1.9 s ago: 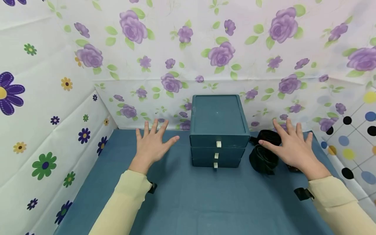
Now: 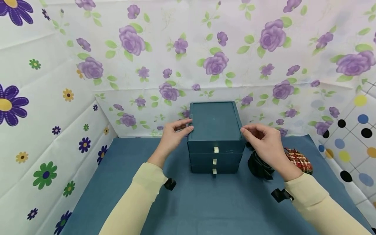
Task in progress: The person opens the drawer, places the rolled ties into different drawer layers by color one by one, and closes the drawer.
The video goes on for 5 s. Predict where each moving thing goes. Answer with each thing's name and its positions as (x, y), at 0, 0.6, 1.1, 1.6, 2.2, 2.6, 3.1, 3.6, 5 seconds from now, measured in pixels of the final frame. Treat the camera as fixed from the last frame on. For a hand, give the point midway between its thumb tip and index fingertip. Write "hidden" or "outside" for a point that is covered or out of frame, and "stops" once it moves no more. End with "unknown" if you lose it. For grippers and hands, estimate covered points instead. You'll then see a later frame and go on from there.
teal plastic drawer with white tab: (216, 147) (216, 147) (216, 147) (216, 147) (215, 147) (215, 148) (215, 147) (215, 149) (216, 155)
right hand: (239, 130) (225, 146) (217, 149) (213, 150) (212, 150) (213, 149) (213, 150) (213, 153) (213, 161)

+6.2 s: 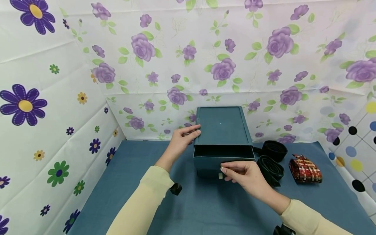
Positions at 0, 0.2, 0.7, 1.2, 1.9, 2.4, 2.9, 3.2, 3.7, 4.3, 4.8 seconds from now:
teal plastic drawer with white tab: (223, 160) (223, 160) (224, 162) (225, 165) stops
right hand: (219, 166) (219, 166) (220, 168) (221, 172) (221, 173) (221, 174) (220, 175) (221, 175) (221, 176) (222, 174) (235, 151)

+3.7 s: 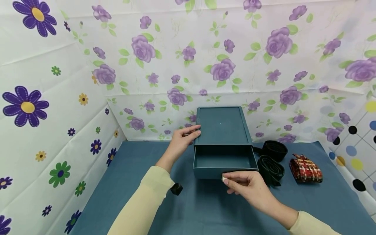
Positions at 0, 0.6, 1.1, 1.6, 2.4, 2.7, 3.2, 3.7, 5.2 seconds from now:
dark green rolled tie: (271, 170) (271, 170) (271, 170) (271, 170) (266, 168) (266, 168) (266, 167) (264, 166) (262, 131)
right hand: (221, 176) (222, 173) (234, 151) (256, 127) (262, 151) (260, 155) (259, 160) (261, 162) (264, 128)

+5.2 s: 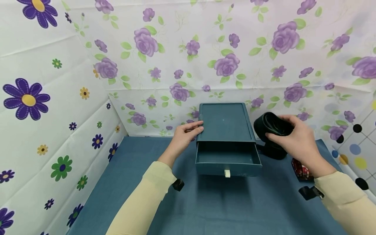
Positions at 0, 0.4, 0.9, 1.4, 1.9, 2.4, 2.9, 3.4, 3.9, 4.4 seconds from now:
dark green rolled tie: (271, 127) (255, 127) (236, 143) (230, 148) (229, 152) (227, 153) stops
right hand: (268, 125) (251, 125) (231, 141) (225, 148) (223, 151) (222, 151) (222, 152) (223, 153) (229, 155) (229, 154)

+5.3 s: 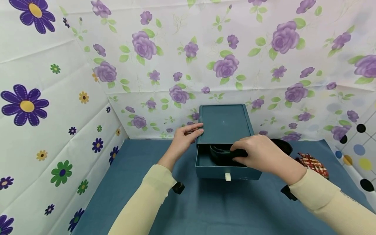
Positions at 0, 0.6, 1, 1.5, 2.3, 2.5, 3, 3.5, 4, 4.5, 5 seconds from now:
right hand: (229, 156) (232, 153) (237, 148) (233, 169) (228, 181) (226, 179) (224, 177) (225, 175) (225, 176) (225, 175) (225, 173)

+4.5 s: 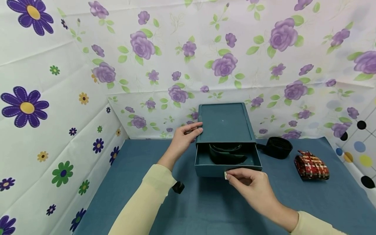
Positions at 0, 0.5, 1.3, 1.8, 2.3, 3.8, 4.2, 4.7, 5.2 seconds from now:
teal plastic drawer with white tab: (227, 167) (227, 165) (227, 162) (226, 159) (226, 156) (225, 151) stops
right hand: (224, 173) (224, 171) (223, 168) (223, 164) (223, 161) (223, 155) (223, 153) stops

